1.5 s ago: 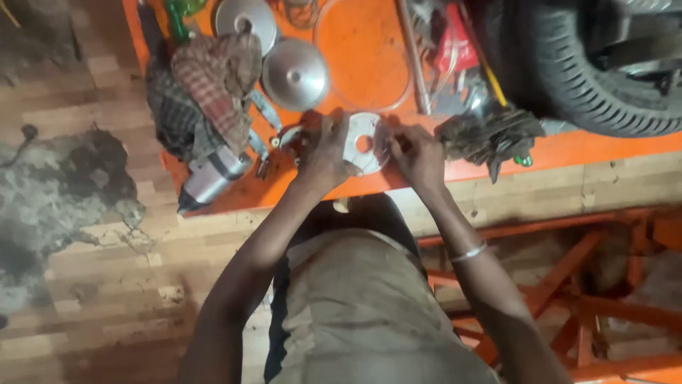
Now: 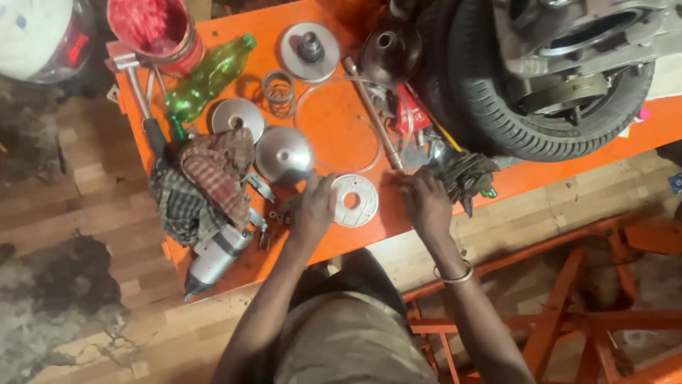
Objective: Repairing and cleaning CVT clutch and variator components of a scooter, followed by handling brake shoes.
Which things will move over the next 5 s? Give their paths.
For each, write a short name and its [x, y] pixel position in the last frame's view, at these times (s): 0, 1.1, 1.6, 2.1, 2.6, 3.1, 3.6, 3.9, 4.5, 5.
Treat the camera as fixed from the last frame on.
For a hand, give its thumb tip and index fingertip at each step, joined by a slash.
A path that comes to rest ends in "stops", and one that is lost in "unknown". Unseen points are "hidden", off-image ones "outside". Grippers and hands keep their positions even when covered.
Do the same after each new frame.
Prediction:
round silver clutch plate with centre hole: [353, 201] [327, 235] stops
red-brown checked rag: [218, 171] [189, 174] [295, 237] [299, 260] [356, 231] [339, 230] [345, 246] [348, 254] [264, 214] [233, 219]
smooth silver variator pulley: [237, 121] [237, 121] [237, 121] [237, 121] [261, 119] [260, 130] [261, 131] [255, 132] [258, 216] [265, 229]
flat metal scraper blade: [396, 181] [395, 228] stops
left hand: [342, 196]/[329, 170] [188, 167]/[179, 151] [335, 293]/[310, 240] [324, 264]/[320, 235] [279, 123]/[239, 92] [268, 123]/[254, 110] [249, 116]/[247, 122] [236, 110]/[242, 112] [237, 206]/[262, 182] [261, 230]/[274, 178]
right hand: [405, 189]/[408, 180] [311, 238]/[319, 180] [328, 231]/[313, 203] [339, 224]/[322, 210] [404, 222]/[382, 206] [384, 215]/[368, 194] [381, 224]/[364, 208] [384, 227]/[367, 208] [298, 202]/[293, 169] [264, 233]/[255, 192]

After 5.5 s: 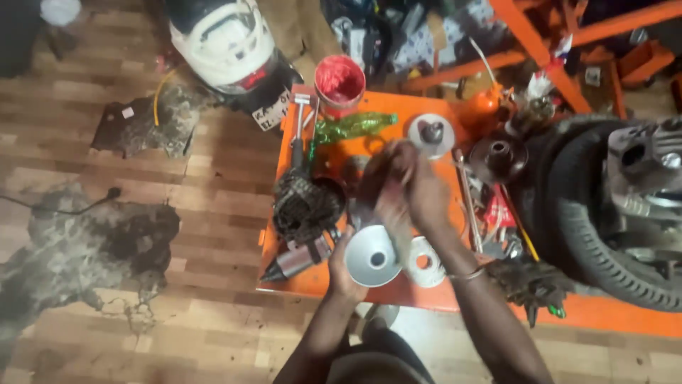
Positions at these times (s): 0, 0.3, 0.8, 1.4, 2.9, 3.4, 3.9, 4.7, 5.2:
round silver clutch plate with centre hole: [424, 261] [424, 261] [424, 261] [424, 261] [424, 261] [424, 261] [424, 261] [419, 266] [457, 326]
red-brown checked rag: [390, 190] [371, 232] [374, 206] [464, 328] [461, 298] [465, 290] [539, 318] [352, 277] [452, 280]
smooth silver variator pulley: [374, 256] [372, 260] [370, 265] [360, 159] stops
left hand: [348, 228]/[380, 223] [339, 221]/[382, 212] [342, 243]/[362, 231] [348, 145]/[346, 142] unknown
right hand: [408, 173]/[413, 153] [373, 291]/[364, 253] [367, 253]/[379, 214] [489, 314]/[484, 305] [498, 294]/[485, 297] [510, 284]/[495, 278] [472, 311]/[476, 278] [424, 267]/[440, 253] [457, 302]/[466, 273]

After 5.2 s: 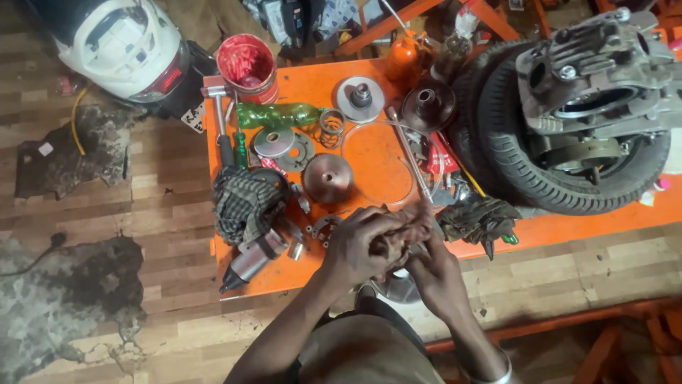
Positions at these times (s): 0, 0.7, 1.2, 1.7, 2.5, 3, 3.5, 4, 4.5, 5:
round silver clutch plate with centre hole: [401, 279] [472, 268] [417, 307] [456, 281] [412, 323] [388, 234] [391, 226] [384, 230] stops
red-brown checked rag: [400, 235] [365, 225] [424, 256] [369, 236] [419, 264] [278, 172] [258, 148] [253, 151] [375, 249] [376, 243]
left hand: [388, 241]/[397, 219] [347, 234]/[361, 234] [411, 286]/[425, 250] [367, 241]/[364, 230] [409, 287]/[410, 257] [295, 193]/[274, 156] [266, 198]/[251, 179] [280, 175]/[254, 150] [412, 279]/[404, 248] [345, 289]/[344, 281]
right hand: [410, 254]/[415, 224] [489, 259]/[486, 240] [428, 290]/[434, 256] [469, 273]/[478, 255] [421, 298]/[425, 260] [397, 226]/[402, 215] [417, 237]/[419, 224] [383, 222]/[377, 213] [414, 217]/[404, 203] [369, 270]/[377, 217]

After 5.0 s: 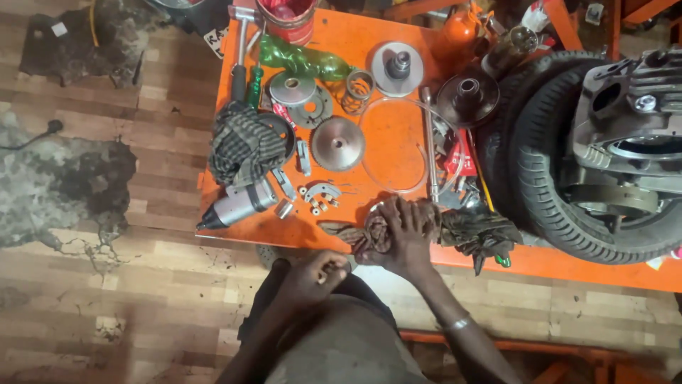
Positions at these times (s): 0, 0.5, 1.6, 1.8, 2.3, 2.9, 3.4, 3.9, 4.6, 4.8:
round silver clutch plate with centre hole: [396, 225] [396, 225] [397, 254] [396, 252] [392, 259] [375, 254] [371, 247] [377, 243] [365, 218] [369, 209]
red-brown checked rag: [382, 229] [383, 245] [432, 257] [415, 260] [419, 253] [407, 243] [414, 224] [419, 215] [442, 215] [453, 256]
left hand: [339, 269]/[340, 261] [358, 229]/[358, 212] [363, 215]/[405, 212] [363, 215]/[403, 217] [377, 240]/[407, 237] [347, 225]/[374, 243] [350, 219]/[388, 215] [349, 209]/[390, 208] [347, 191]/[378, 193] [349, 189]/[365, 190]
right hand: [368, 255]/[388, 203] [369, 265]/[386, 215] [442, 258]/[440, 237] [411, 269]/[422, 244] [416, 248]/[420, 228] [405, 249]/[403, 235] [421, 223]/[421, 210] [425, 209]/[424, 194] [443, 199]/[446, 189] [447, 238]/[446, 230]

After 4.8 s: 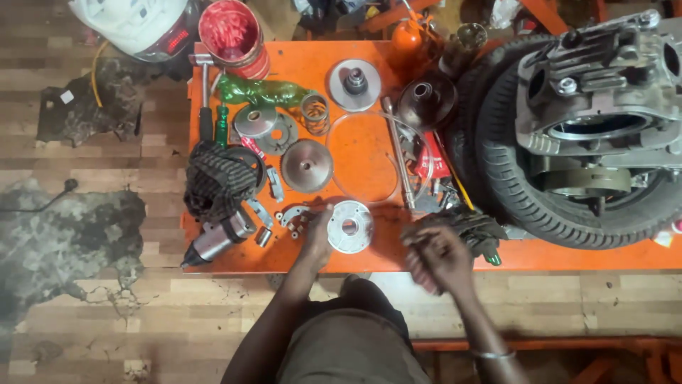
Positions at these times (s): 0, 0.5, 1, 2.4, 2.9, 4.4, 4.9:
round silver clutch plate with centre hole: [350, 226] [350, 228] [350, 228] [340, 217] stops
red-brown checked rag: [428, 261] [341, 277] [220, 253] [345, 250] [337, 256] stops
flat metal scraper blade: hidden [402, 239] [398, 213] [353, 205] [347, 204] [337, 200] [351, 206]
left hand: [327, 209]/[344, 208] [335, 251]/[332, 239] [221, 248]/[224, 231] [341, 272]/[350, 236] [342, 259]/[347, 233] [345, 253]/[348, 226] [343, 254]/[346, 227]
right hand: [422, 244]/[419, 236] [356, 291]/[350, 277] [401, 237]/[409, 226] [362, 211]/[365, 205] [356, 213]/[356, 207] [343, 205]/[348, 200] [357, 215]/[365, 214]

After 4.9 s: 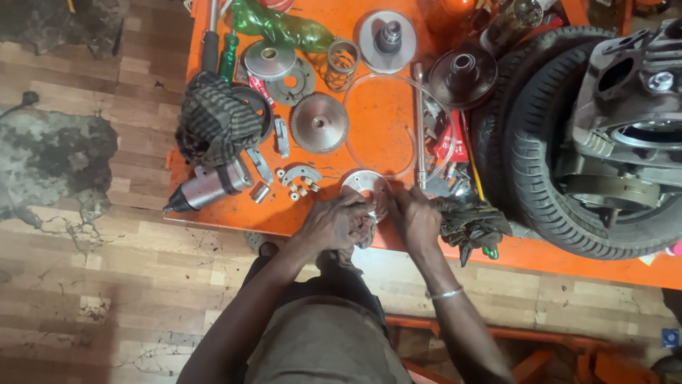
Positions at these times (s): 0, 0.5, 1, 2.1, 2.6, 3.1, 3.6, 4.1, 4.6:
flat metal scraper blade: [386, 188] [388, 189] [372, 177] [389, 170] [392, 171] [391, 167] [393, 171] stops
right hand: [387, 197]/[395, 198] [383, 194]/[394, 193] [370, 183]/[371, 177] [390, 170]/[396, 168] [378, 173]/[395, 171] [378, 169]/[393, 168] [379, 171]/[396, 170] [377, 172]/[394, 173] [383, 172]/[396, 171]

